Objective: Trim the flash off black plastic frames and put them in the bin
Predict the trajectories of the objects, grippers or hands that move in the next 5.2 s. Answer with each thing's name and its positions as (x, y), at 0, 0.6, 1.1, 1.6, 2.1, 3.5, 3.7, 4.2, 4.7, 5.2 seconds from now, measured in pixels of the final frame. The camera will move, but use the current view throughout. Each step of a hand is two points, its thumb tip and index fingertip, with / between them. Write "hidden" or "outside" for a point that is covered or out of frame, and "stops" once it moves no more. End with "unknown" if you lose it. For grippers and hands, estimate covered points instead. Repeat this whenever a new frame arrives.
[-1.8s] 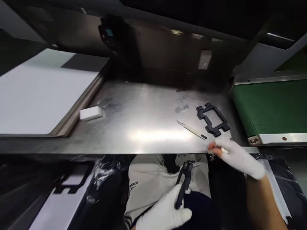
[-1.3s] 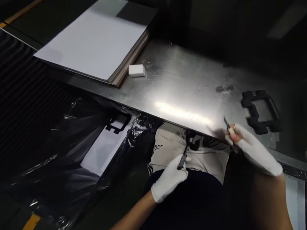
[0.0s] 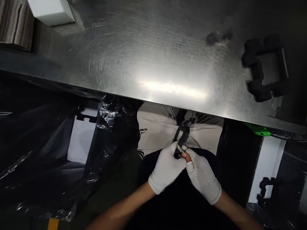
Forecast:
black plastic frame: (182, 137) (182, 139) (181, 138) (180, 138) (178, 142) (162, 146) (162, 146) (161, 147) (160, 147) (162, 144)
slim craft knife: (185, 153) (186, 155) (185, 153) (221, 147) (206, 138) (181, 165) (181, 164) (180, 163) (181, 162) (183, 161)
left hand: (185, 157)/(186, 154) (185, 157)/(185, 155) (185, 157)/(183, 155) (180, 153)/(183, 149) (165, 145)/(162, 153) (178, 161)/(168, 162) (178, 160)/(168, 161) (175, 157)/(166, 162) (176, 158)/(166, 165) (176, 156)/(168, 163)
right hand: (183, 152)/(177, 157) (184, 153)/(183, 162) (183, 152)/(180, 159) (205, 145)/(209, 147) (196, 134)/(194, 134) (179, 164)/(188, 173) (180, 164)/(188, 173) (179, 163)/(186, 172) (179, 162)/(185, 171) (181, 161)/(188, 171)

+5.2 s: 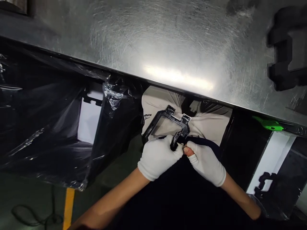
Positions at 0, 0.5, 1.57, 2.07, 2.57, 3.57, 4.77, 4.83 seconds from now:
black plastic frame: (166, 130) (178, 132) (178, 132) (175, 136) (173, 118) (163, 25) (196, 29) (196, 29)
slim craft knife: (186, 147) (183, 148) (188, 146) (192, 141) (187, 140) (226, 79) (201, 77) (201, 77)
left hand: (179, 142)/(171, 148) (186, 154)/(179, 148) (186, 150)/(179, 149) (165, 127)/(180, 149) unknown
right hand: (184, 147)/(191, 158) (183, 146)/(187, 156) (186, 145)/(192, 156) (189, 144)/(194, 155) (185, 141)/(189, 152) (223, 84)/(216, 77) (203, 78)/(196, 77) (206, 76)/(198, 75)

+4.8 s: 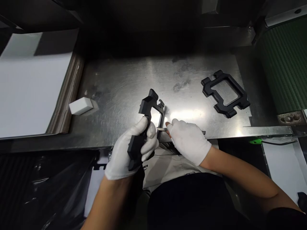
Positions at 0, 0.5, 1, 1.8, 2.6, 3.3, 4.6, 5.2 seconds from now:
black plastic frame: (146, 128) (134, 134) (130, 160) (121, 180) (186, 155) (165, 165) (127, 185) (144, 166)
slim craft knife: (172, 130) (184, 116) (191, 112) stops
left hand: (146, 116)/(150, 139) (122, 122)/(122, 150) (118, 153)/(124, 185) outside/(135, 198) (154, 196)/(141, 198) (154, 190)/(169, 172) (120, 205)/(146, 192) (157, 172)/(154, 181)
right hand: (174, 128)/(172, 127) (183, 115)/(185, 115) (163, 135)/(162, 141) (161, 147)/(161, 148) (211, 137)/(206, 148) unknown

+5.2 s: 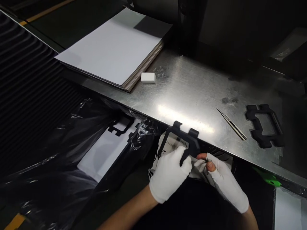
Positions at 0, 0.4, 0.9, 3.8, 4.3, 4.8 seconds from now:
black plastic frame: (265, 125) (265, 125) (265, 125) hidden (192, 162) (192, 165)
slim craft knife: (232, 125) (232, 125) (232, 125) (228, 119) (247, 153) (197, 180)
right hand: (205, 159)/(195, 160) (203, 154)/(199, 156) (203, 156)/(201, 163) (225, 123)/(226, 119) (243, 147)/(241, 155) (193, 176)/(192, 188)

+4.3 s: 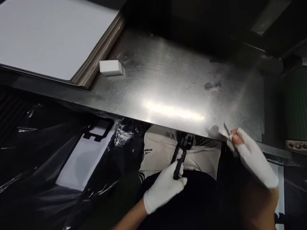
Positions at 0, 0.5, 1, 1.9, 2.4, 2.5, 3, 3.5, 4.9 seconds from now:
black plastic frame: (182, 155) (184, 156) (184, 155) (185, 153) (184, 152) (184, 152) (183, 157) (172, 163) (176, 161)
slim craft knife: (232, 139) (187, 173) (186, 173) (186, 171) (185, 168) (186, 168) (200, 172) (189, 183) (198, 177)
left hand: (184, 181)/(178, 176) (185, 179)/(186, 179) (187, 175)/(186, 179) (185, 177)/(185, 176) (185, 176)/(184, 175) (186, 175)/(184, 174) (188, 178)/(184, 178) (181, 182)/(175, 185) (175, 162)/(177, 181)
right hand: (228, 134)/(227, 142) (182, 171)/(183, 181) (181, 170)/(181, 178) (181, 170)/(180, 179) (183, 166)/(182, 179) (183, 165)/(183, 179) (198, 175)/(196, 188) (188, 183)/(193, 199) (195, 177)/(194, 190)

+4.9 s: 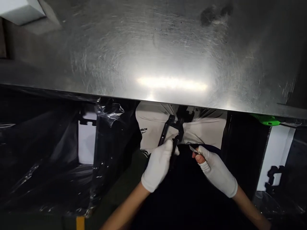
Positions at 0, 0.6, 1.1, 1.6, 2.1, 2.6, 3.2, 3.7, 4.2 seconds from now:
black plastic frame: (171, 139) (173, 145) (169, 142) (171, 115) (175, 57) (171, 55) (140, 63) (148, 102) hidden
slim craft knife: (198, 153) (185, 147) (207, 138) (219, 114) (183, 99) (186, 92) (212, 82) (225, 63) (225, 63)
left hand: (170, 140)/(177, 156) (161, 137)/(179, 156) (160, 175)/(162, 176) unknown
right hand: (194, 153)/(195, 163) (183, 148)/(187, 156) (204, 141)/(202, 145) (216, 119)/(208, 116) (190, 102)/(183, 98) (199, 95)/(189, 87) (216, 86)/(209, 83) (196, 104)/(171, 92) (251, 171)/(221, 149)

